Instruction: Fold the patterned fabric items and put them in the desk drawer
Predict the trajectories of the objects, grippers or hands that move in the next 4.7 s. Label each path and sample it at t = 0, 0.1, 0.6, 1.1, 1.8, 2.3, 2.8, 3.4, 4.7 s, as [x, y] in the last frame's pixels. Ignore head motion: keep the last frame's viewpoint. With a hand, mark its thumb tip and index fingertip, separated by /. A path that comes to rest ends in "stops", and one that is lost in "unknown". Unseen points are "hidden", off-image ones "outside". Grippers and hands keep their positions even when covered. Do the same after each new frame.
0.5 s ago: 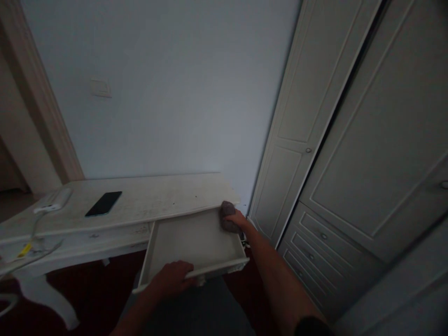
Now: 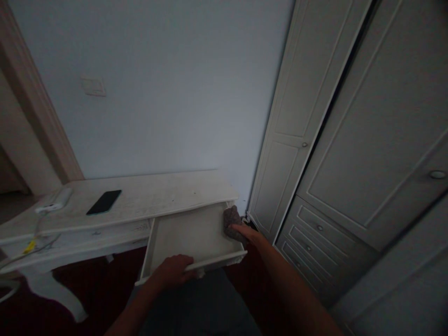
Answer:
brown patterned cloth: [232, 223] [234, 225] [242, 238] [190, 273] [182, 277] [255, 218] [234, 230] [228, 220] [231, 228]

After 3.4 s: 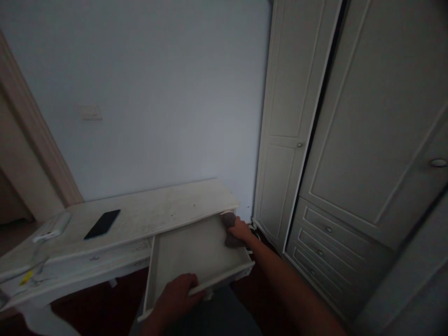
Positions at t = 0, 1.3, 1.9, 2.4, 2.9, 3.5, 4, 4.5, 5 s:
brown patterned cloth: [231, 231] [235, 240] [236, 241] [236, 242] [237, 243] [225, 284] [172, 312] [199, 247] [213, 254]
right hand: [229, 231]/[234, 223] [234, 240]/[239, 232] [235, 241]/[240, 233] [236, 243]/[240, 234] [236, 240]/[240, 232] [239, 287]/[227, 261] [183, 318]/[175, 291] [196, 251]/[201, 231] [211, 280]/[203, 250]

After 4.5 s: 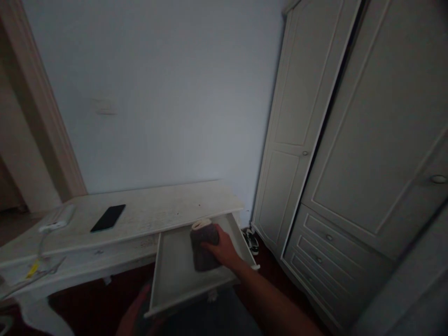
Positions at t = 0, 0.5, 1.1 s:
brown patterned cloth: [204, 245] [216, 254] [174, 249]
white desk drawer: [196, 264] [197, 254] [205, 253]
left hand: [158, 308]/[150, 282] [194, 285]/[193, 283] [187, 270]/[186, 276]
right hand: [202, 249]/[206, 230] [214, 279]/[206, 249] [171, 260]/[169, 239]

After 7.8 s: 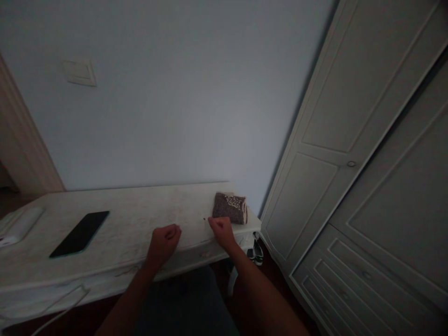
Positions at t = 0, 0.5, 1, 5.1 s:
brown patterned cloth: [230, 208] [230, 208] [230, 208] [194, 269]
right hand: [208, 219]/[220, 233] [208, 216]/[219, 229] [207, 217]/[218, 229] [181, 266]/[187, 243]

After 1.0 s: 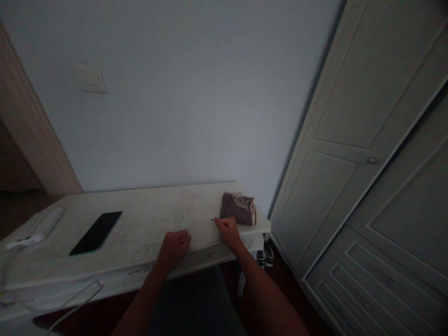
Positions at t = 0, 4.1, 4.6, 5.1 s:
brown patterned cloth: [238, 208] [203, 268] [173, 281] [185, 329]
white desk drawer: [214, 256] [214, 256] [214, 256] [218, 290]
right hand: [214, 216]/[226, 229] [191, 265]/[196, 242] [163, 294]/[163, 275] [173, 330]/[179, 329]

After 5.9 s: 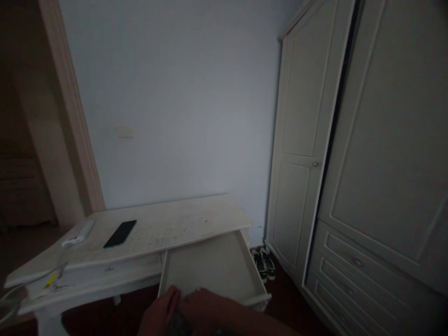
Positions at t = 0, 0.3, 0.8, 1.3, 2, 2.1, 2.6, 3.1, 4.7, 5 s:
brown patterned cloth: [179, 321] [221, 306] [189, 312] [223, 313] [195, 318] [205, 313] [184, 324] [241, 299] [218, 287] [220, 291]
left hand: [177, 295]/[182, 301] [183, 299]/[184, 308] [177, 292]/[182, 285] [188, 301]/[190, 300] [177, 317]/[187, 305] [177, 318]/[187, 305] [174, 296]/[184, 291] [194, 331]/[193, 323] [205, 266]/[204, 261] [191, 264]/[197, 267]
right hand: outside/[177, 314] [223, 324]/[216, 312] outside/[163, 320] outside/[219, 299] outside/[193, 308] outside/[205, 305] outside/[185, 322] [254, 314]/[237, 298] [241, 255]/[222, 267] [236, 269]/[224, 271]

